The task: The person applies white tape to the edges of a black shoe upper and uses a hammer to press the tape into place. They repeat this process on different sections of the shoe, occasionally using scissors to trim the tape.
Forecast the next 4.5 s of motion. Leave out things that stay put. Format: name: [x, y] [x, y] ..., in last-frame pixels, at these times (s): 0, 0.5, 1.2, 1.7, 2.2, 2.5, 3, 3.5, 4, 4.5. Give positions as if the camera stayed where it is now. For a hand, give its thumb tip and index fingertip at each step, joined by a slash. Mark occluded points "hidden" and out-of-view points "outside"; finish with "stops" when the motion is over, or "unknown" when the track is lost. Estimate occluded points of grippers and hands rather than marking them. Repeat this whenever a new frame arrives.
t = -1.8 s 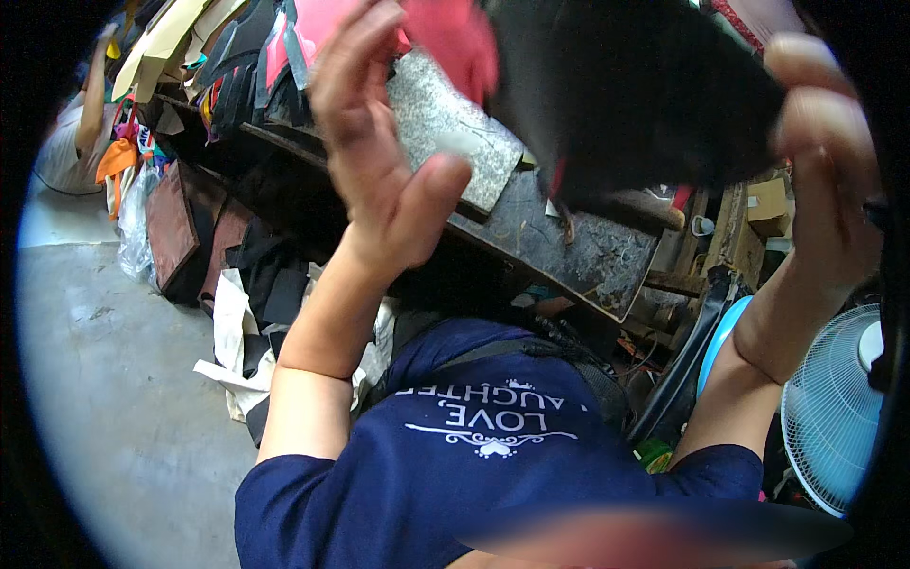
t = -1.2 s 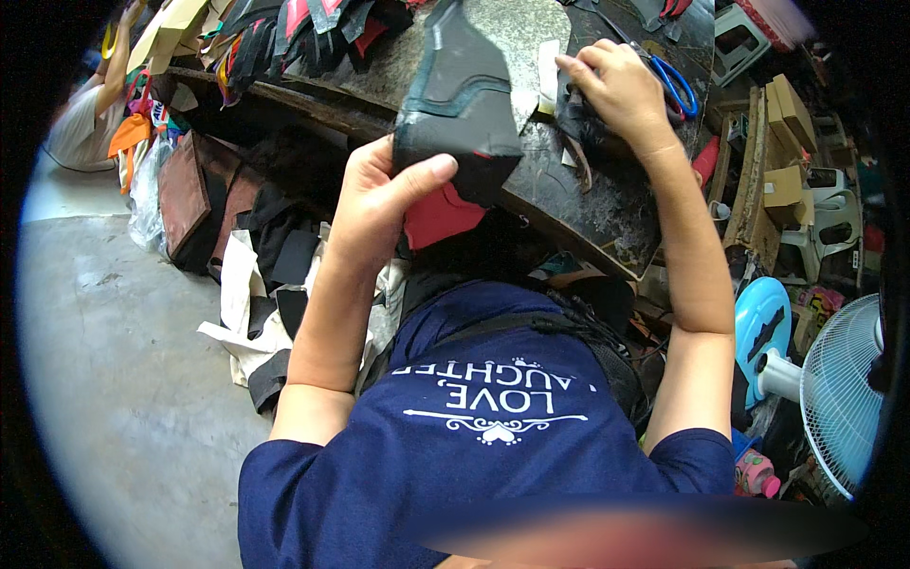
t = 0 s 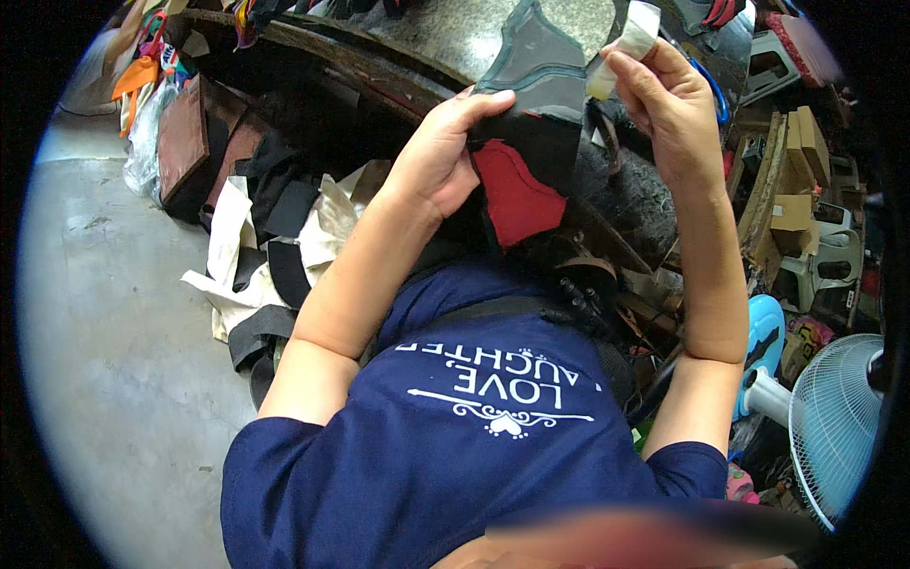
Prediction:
pink and black shoe upper: [529, 119] [522, 138] [519, 137] [517, 126] [509, 119] [493, 106] [533, 118] [585, 108] [533, 69] [527, 54]
short white tape with yellowish end: [628, 43] [590, 113] [566, 145] [562, 144] [545, 134] [539, 132] [567, 138] [562, 93] [558, 63] [576, 68]
wooden-handled hammer: [614, 117] [614, 117] [614, 117] [614, 117] [614, 117] [614, 117] [614, 117] [630, 119] [638, 121] [590, 48]
left hand: [501, 93]/[521, 90] [519, 112]/[526, 97] [517, 109]/[526, 96] [546, 139]/[519, 91] [525, 131]/[505, 83] [515, 128]/[494, 72] [538, 133]/[525, 73] [559, 140]/[544, 78] [491, 9]/outside [507, 14]/outside
right hand: [615, 59]/[599, 49] [613, 127]/[595, 111] [586, 151]/[572, 143] [578, 148]/[558, 137] [586, 137]/[580, 125] [572, 148]/[588, 141] [586, 120]/[579, 128] [573, 141]/[569, 120] [659, 154]/[670, 125] [610, 67]/[606, 33]

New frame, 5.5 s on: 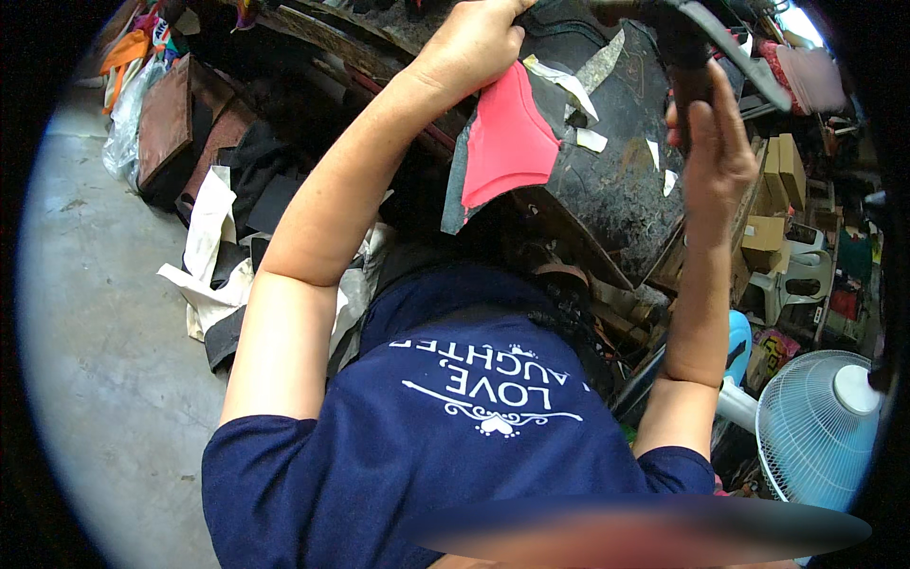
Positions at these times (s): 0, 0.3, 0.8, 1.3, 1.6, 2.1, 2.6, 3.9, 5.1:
pink and black shoe upper: [532, 83] [534, 81] [538, 86] [527, 76] [566, 75] [588, 72] [610, 93] hidden hidden
short white tape with yellowish end: [563, 84] [567, 89] [579, 98] [548, 80] [587, 58] [603, 51] [624, 80] hidden hidden
wooden-handled hammer: [685, 57] [658, 71] [602, 87] [621, 151] stops
blue and black handled scissors: [691, 115] [691, 115] [691, 115] [691, 115] [679, 107] [704, 214] [706, 248] [665, 102] [670, 110]
left hand: [516, 23]/outside [520, 24]/[546, 1] [511, 28]/[528, 8] [512, 43]/[500, 3] [532, 47]/[540, 20] [554, 48]/[561, 43] [584, 77]/[593, 73] unknown
right hand: [686, 105]/[700, 66] [658, 117]/[664, 77] [622, 114]/[620, 77] [656, 154]/[649, 139] [679, 133]/[693, 122] [681, 213]/[670, 186] [665, 195]/[653, 173] [680, 110]/[689, 95] [709, 32]/[713, 32]

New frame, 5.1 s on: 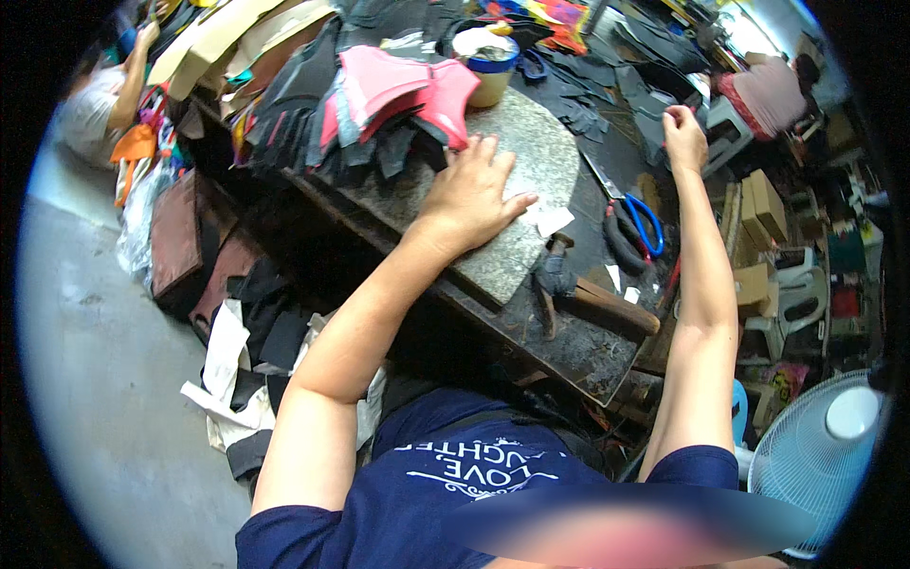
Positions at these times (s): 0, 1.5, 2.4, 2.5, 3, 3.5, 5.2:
long white tape strip: hidden [271, 50] [672, 190] [646, 184] [609, 184] [600, 177] [602, 172]
left hand: [529, 199]/[506, 156] [251, 16]/[256, 5] [567, 164]/[575, 138] [549, 186]/[550, 169] [512, 181]/[502, 175] [501, 154]/[496, 161] [499, 176]/[496, 155]
right hand: [663, 111]/[667, 109] [637, 128]/[623, 122] [770, 202]/[737, 223] [738, 185]/[716, 202] [725, 202]/[714, 208] [712, 171]/[700, 165] [662, 140]/[663, 136]

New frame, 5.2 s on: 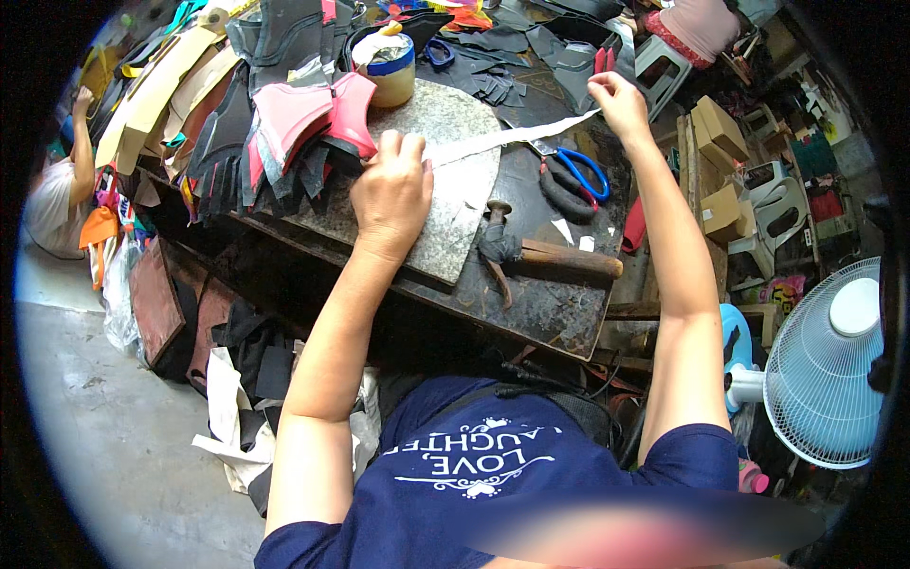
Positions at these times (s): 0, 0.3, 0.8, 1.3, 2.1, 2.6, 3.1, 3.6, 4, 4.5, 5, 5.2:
long white tape strip: [526, 134] [506, 138] stops
black and grey shoe upper: hidden [559, 46] [556, 41] [557, 22] [524, 138] [467, 320] [427, 276] [424, 273] [426, 272] [428, 270] [424, 280] [423, 282]
short white tape piece: [465, 216] [465, 216] [465, 216] [465, 216] [465, 216] [465, 216] [465, 216] [463, 213] [462, 219] [430, 283] stops
left hand: [426, 166]/[417, 147] [436, 165]/[430, 151] [446, 169]/[433, 159] [446, 169]/[433, 161] [436, 147]/[444, 154] [438, 322]/[446, 265] [408, 250]/[411, 232] [408, 246]/[410, 230] unknown
right hand: [585, 88]/[586, 85] [551, 77]/[561, 65] [554, 59]/[556, 62] [574, 22]/[577, 19] [584, 182]/[589, 159] [495, 205]/[495, 181] [487, 176]/[492, 166] [496, 196]/[475, 181] [479, 190]/[481, 184] [456, 245]/[461, 243] [450, 245]/[455, 254] [449, 246]/[457, 247]

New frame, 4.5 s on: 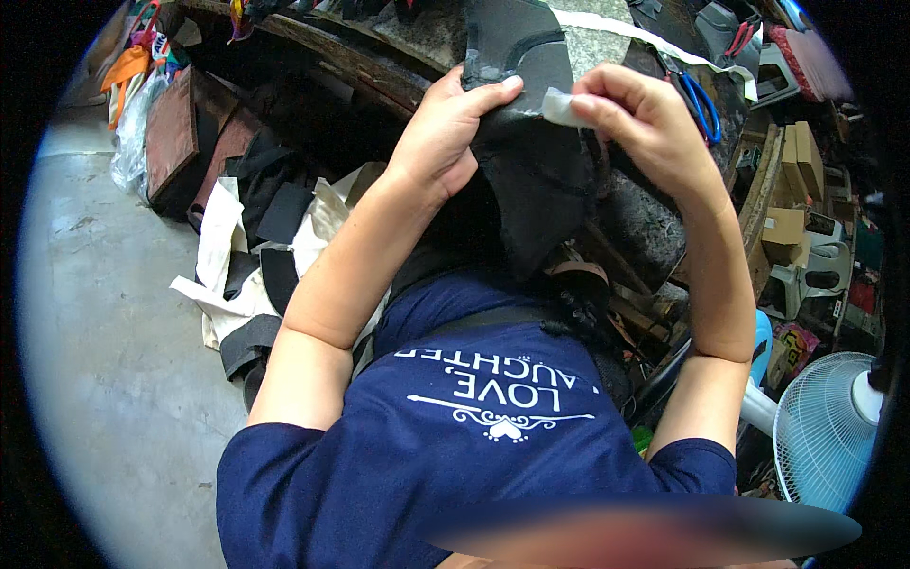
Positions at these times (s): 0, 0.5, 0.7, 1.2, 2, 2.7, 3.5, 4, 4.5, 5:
wooden-handled hammer: hidden hidden hidden hidden hidden hidden [676, 41] [672, 31] [636, 31] [613, 64]
black and grey shoe upper: [523, 119] [522, 124] [521, 126] [518, 107] [565, 132] [571, 116] [560, 87] [549, 82] stops
short white tape piece: [563, 108] [564, 109] [554, 112] [568, 122] [604, 141] [583, 103] [556, 69] [560, 65] stops
left hand: [516, 79]/[520, 68] [534, 95]/[528, 73] [538, 102]/[527, 72] [548, 124]/[512, 52] [590, 156]/[571, 72] [543, 75]/[544, 18] [519, 33]/outside [530, 31]/outside [523, 26]/outside [522, 28]/[527, 1]
right hand: [573, 101]/[573, 105] [566, 98]/[563, 113] [559, 101]/[562, 110] [586, 132]/[591, 125] [608, 142]/[582, 115] [621, 144]/[635, 111] [702, 91]/[703, 50] [673, 87]/[681, 48] [646, 68]/[649, 28] [630, 88]/[630, 53]

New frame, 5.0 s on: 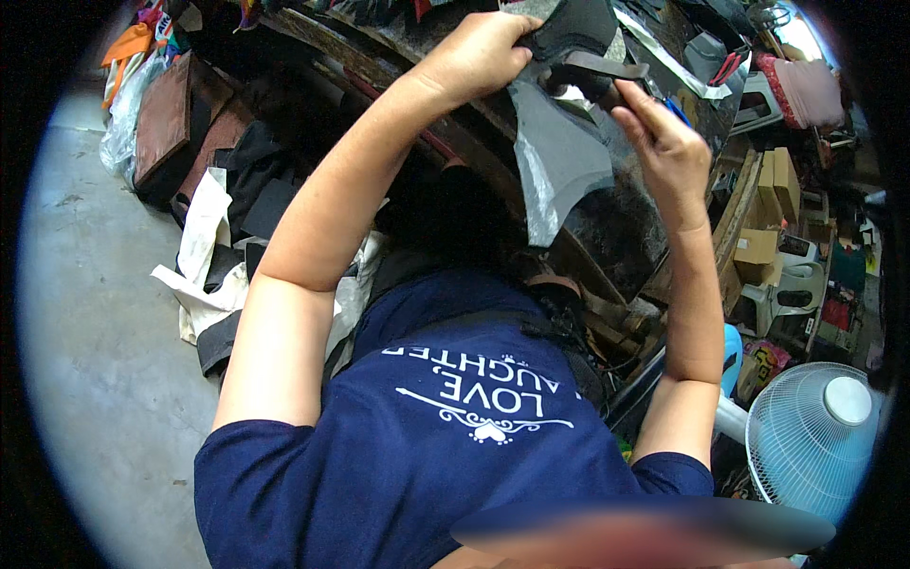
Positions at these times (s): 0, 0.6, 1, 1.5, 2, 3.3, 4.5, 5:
wooden-handled hammer: [603, 88] [659, 81] [657, 73] [604, 90] [637, 115] [708, 119] [627, 140] hidden
black and grey shoe upper: [546, 97] [548, 100] [547, 98] [551, 99] [543, 89] [542, 95] [518, 65] [565, 162]
short white tape piece: [558, 87] [557, 88] [553, 84] [550, 79] [547, 75] [550, 84] [549, 31] [594, 169]
left hand: [522, 48]/[530, 23] [519, 46]/[536, 22] [525, 39]/[545, 18] [523, 44]/[543, 25] [517, 33]/[530, 11] [517, 50]/[518, 16] [517, 44]/[570, 56] [563, 100]/[570, 81]
right hand: [617, 111]/[621, 79] [651, 120]/[660, 94] [659, 112]/[669, 83] [617, 103]/[618, 74] [651, 144]/[654, 121] [700, 154]/[709, 126] [643, 170]/[648, 134] [633, 175]/[641, 152]

